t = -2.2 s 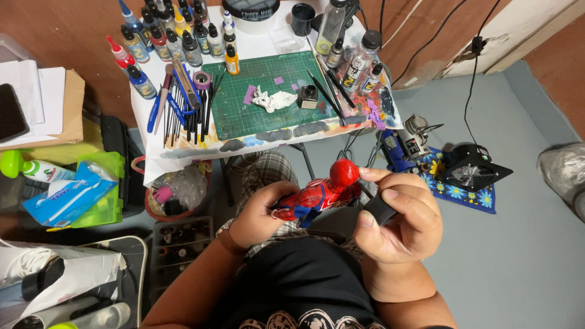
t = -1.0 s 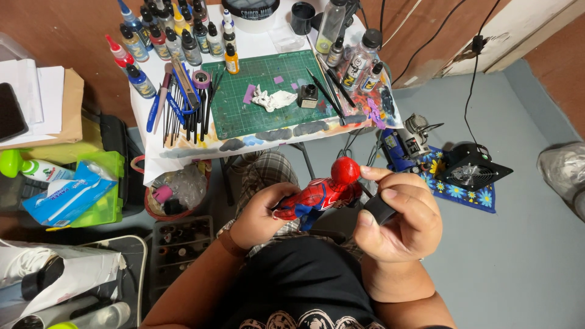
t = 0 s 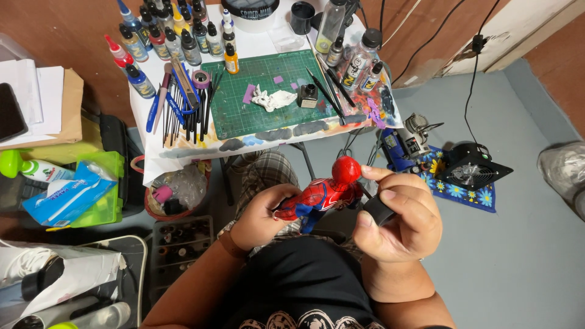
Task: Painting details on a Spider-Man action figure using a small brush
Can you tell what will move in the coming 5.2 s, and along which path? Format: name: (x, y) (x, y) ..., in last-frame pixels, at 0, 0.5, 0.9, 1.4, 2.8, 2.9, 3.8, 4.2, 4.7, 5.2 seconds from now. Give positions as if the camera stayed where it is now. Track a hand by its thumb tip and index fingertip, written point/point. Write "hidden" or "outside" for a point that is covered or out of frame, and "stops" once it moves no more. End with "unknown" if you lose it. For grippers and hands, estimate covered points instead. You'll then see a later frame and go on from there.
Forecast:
black bottle cap with small brush: (378, 209) (374, 210) (374, 198) (373, 199) (371, 198) (371, 197) (371, 200) stops
left hand: (304, 211)/(303, 196) (302, 211)/(302, 196) (308, 208)/(309, 194) (312, 208)/(311, 215) (310, 212)/(320, 200) stops
right hand: (359, 211)/(384, 196) (355, 213)/(379, 196) (356, 205)/(376, 184) (356, 208)/(373, 185) (353, 204)/(376, 184) (353, 203)/(376, 184) (353, 207)/(375, 186) stops

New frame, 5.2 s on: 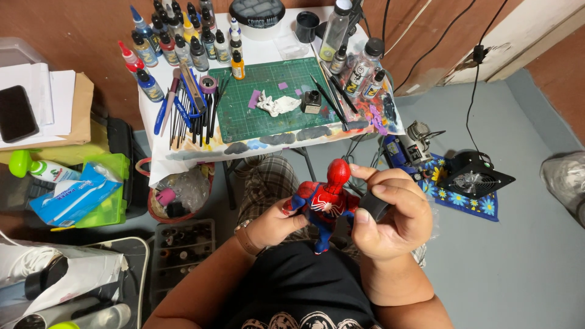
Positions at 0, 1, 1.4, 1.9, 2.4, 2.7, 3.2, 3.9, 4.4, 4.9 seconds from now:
Spider-Man action figure: (324, 207) (314, 190) (310, 187) (308, 177) (288, 176) (288, 174) (277, 156) (286, 159) (287, 161) (304, 177)
black bottle cap with small brush: (373, 205) (367, 163) (365, 160) (363, 147) (392, 128) (401, 133) (347, 89) (316, 91) (325, 86) (402, 156)
left hand: (314, 215)/(324, 203) (305, 202)/(315, 198) (304, 197)/(314, 202) (298, 191)/(311, 182) (286, 195)/(303, 192) (283, 185)/(294, 181) (268, 168)/(279, 164) (275, 171)/(286, 158) (272, 171)/(282, 158) (307, 195)/(319, 191)
right hand: (355, 209)/(376, 190) (357, 167)/(367, 153) (356, 161)/(367, 148) (354, 149)/(366, 138) (384, 127)/(396, 115) (391, 134)/(404, 121) (341, 94)/(348, 81) (310, 97)/(312, 85) (317, 93)/(323, 80) (387, 164)/(412, 144)

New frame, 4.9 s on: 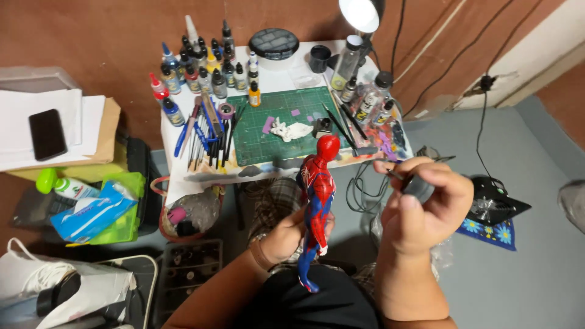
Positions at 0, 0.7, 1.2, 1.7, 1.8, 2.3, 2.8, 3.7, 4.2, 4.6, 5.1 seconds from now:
Spider-Man action figure: (317, 203) (350, 220) (355, 219) (355, 219) (355, 221) (346, 225) (347, 226) (350, 226) stops
black bottle cap with small brush: (416, 188) (423, 195) (422, 196) (423, 195) (424, 197) (419, 209) (412, 205) (413, 208) (412, 208) (411, 208) (417, 211)
left hand: (319, 220)/(331, 218) (334, 238)/(349, 226) (333, 241)/(346, 241) (333, 242)/(345, 241) (331, 243)/(345, 242) (330, 246)/(344, 240) (334, 246)/(347, 242) stops
right hand: (402, 196)/(426, 177) (413, 201)/(433, 185) (413, 200)/(432, 188) (414, 200)/(433, 187) (414, 201)/(432, 188) (408, 215)/(432, 199) (399, 208)/(423, 196) (399, 212)/(425, 200) (398, 212)/(424, 200) (397, 213)/(423, 200) (403, 214)/(430, 202)

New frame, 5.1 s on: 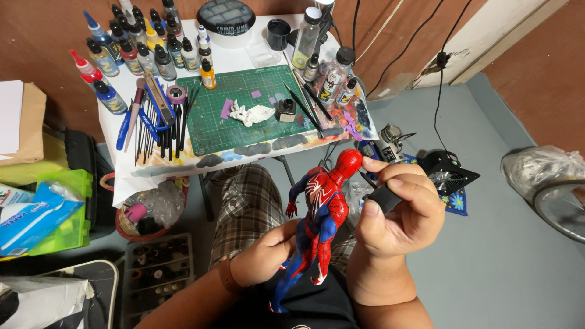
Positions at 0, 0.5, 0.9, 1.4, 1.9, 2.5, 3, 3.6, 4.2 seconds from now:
black bottle cap with small brush: (384, 197) (385, 200) (387, 199) (402, 209) (404, 213) (394, 186) (388, 179) stops
left hand: (305, 236)/(320, 229) (306, 240)/(318, 229) (305, 236)/(319, 229) (308, 235)/(320, 234) (294, 222)/(307, 213) (295, 230)/(306, 232) (295, 235)/(311, 235) stops
right hand: (371, 202)/(397, 187) (372, 204)/(398, 189) (373, 204)/(398, 187) (386, 215)/(416, 198) (389, 221)/(418, 201) (383, 189)/(406, 176) (377, 183)/(400, 170) (375, 181)/(397, 166) (372, 179)/(396, 165)

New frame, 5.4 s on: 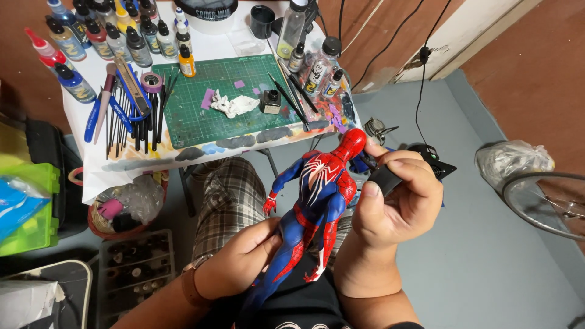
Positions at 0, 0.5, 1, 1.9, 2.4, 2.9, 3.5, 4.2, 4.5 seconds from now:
Spider-Man action figure: (311, 207) (310, 208) (310, 207) (319, 208) (322, 211) stops
left hand: (281, 237)/(297, 236) (280, 236)/(298, 233) (283, 236)/(301, 228) (294, 232)/(310, 230) (295, 234)/(308, 236) stops
right hand: (372, 184)/(394, 169) (374, 184)/(397, 168) (375, 179)/(398, 166) (384, 177)/(401, 167) (383, 180)/(401, 169) stops

